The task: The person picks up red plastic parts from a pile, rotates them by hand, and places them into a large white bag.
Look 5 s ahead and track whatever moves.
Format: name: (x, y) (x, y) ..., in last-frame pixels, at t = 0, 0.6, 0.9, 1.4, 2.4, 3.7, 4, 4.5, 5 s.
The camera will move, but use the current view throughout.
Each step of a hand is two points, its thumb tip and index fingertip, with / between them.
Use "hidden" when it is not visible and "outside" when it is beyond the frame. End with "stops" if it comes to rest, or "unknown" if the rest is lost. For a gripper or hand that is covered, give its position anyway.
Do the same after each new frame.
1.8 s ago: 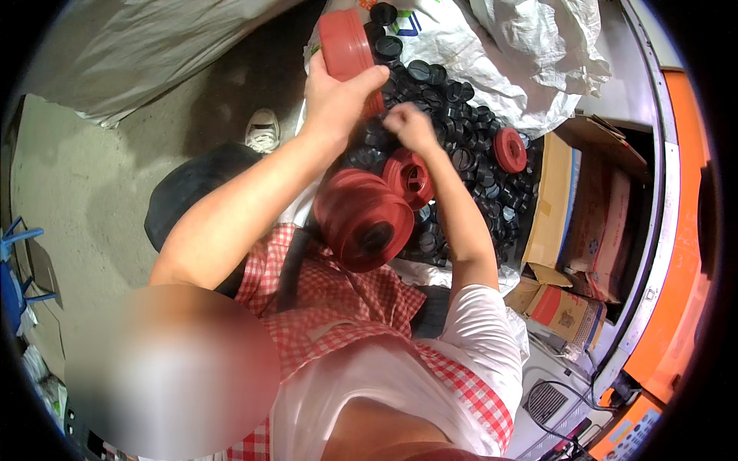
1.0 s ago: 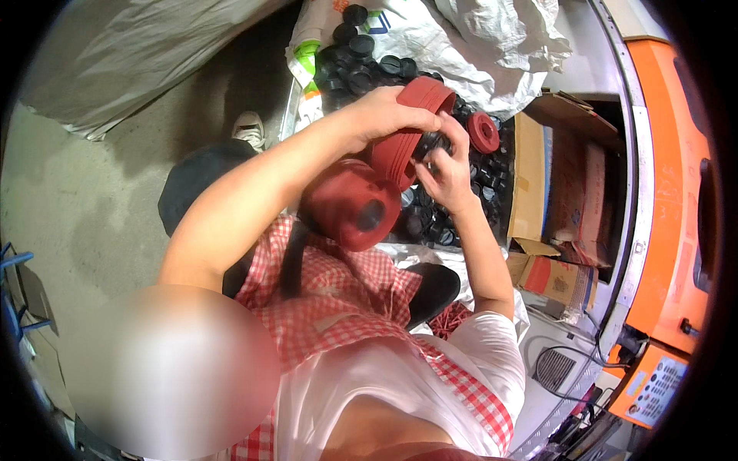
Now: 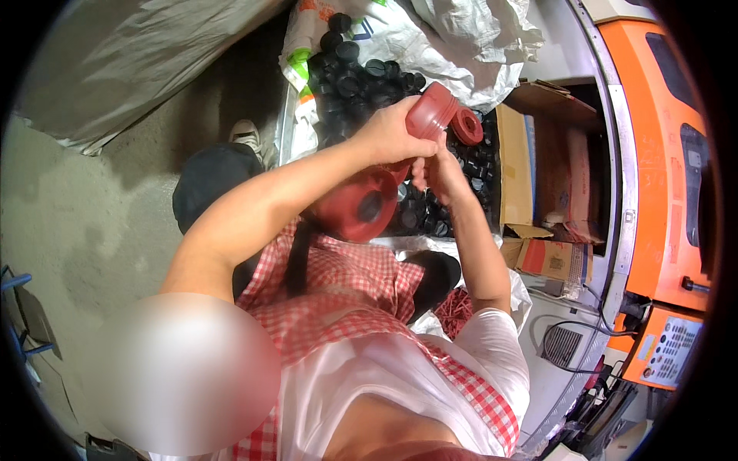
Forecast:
red round plastic lid: (424, 122) (463, 184) (391, 217) (367, 203) (465, 216) hidden hidden hidden hidden
stack of red plastic lids: (354, 203) (354, 203) (354, 203) (337, 194) (422, 184) hidden hidden hidden hidden
small black plastic cap: hidden (466, 175) (392, 223) (370, 204) hidden hidden hidden hidden hidden
left hand: (434, 145)/(430, 106) (413, 205)/(457, 162) (364, 88)/(353, 81) (323, 138)/(313, 152) (390, 149)/(394, 149) outside (404, 105)/(407, 89) (505, 185)/(485, 181) (608, 382)/(592, 403)
right hand: (435, 138)/(429, 126) (464, 182)/(455, 160) (381, 232)/(410, 199) (362, 219)/(390, 189) (486, 231)/(460, 205) (375, 156)/(378, 131) (351, 228)/(355, 215) (340, 243)/(343, 241) (338, 243)/(342, 243)

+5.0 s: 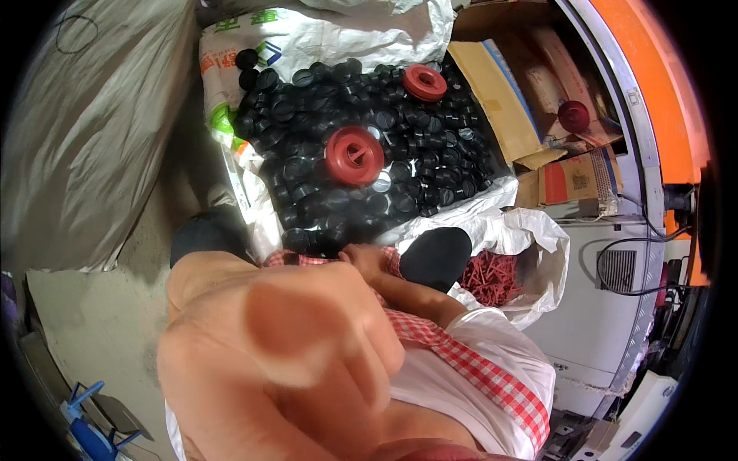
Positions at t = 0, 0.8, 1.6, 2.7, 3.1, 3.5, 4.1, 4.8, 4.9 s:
left hand: outside outside outside outside/(255, 460) outside outside/(238, 450) outside/(225, 444) outside/(237, 453) outside/(242, 459)

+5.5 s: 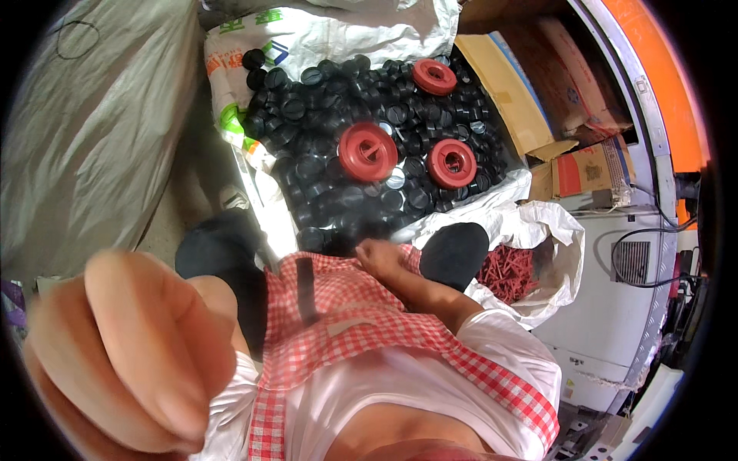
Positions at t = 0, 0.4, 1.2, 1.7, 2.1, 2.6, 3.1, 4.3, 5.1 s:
left hand: outside/(240, 453) (347, 460)/(296, 444) outside outside/(176, 453) outside outside outside outside outside/(151, 448)

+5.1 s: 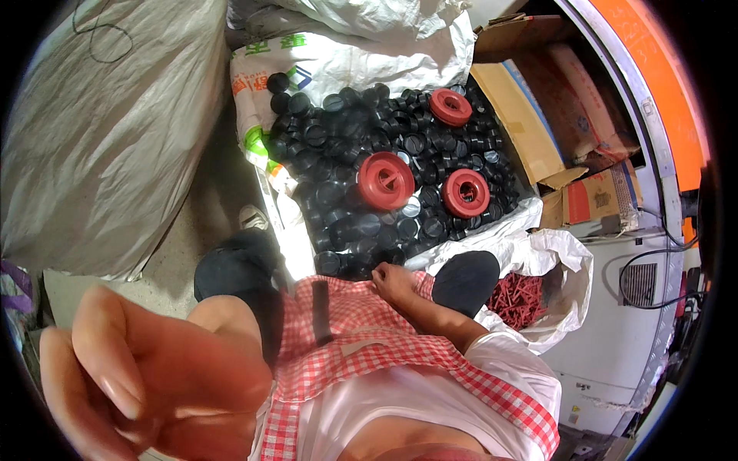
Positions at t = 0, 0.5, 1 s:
left hand: outside/(169, 451) outside outside

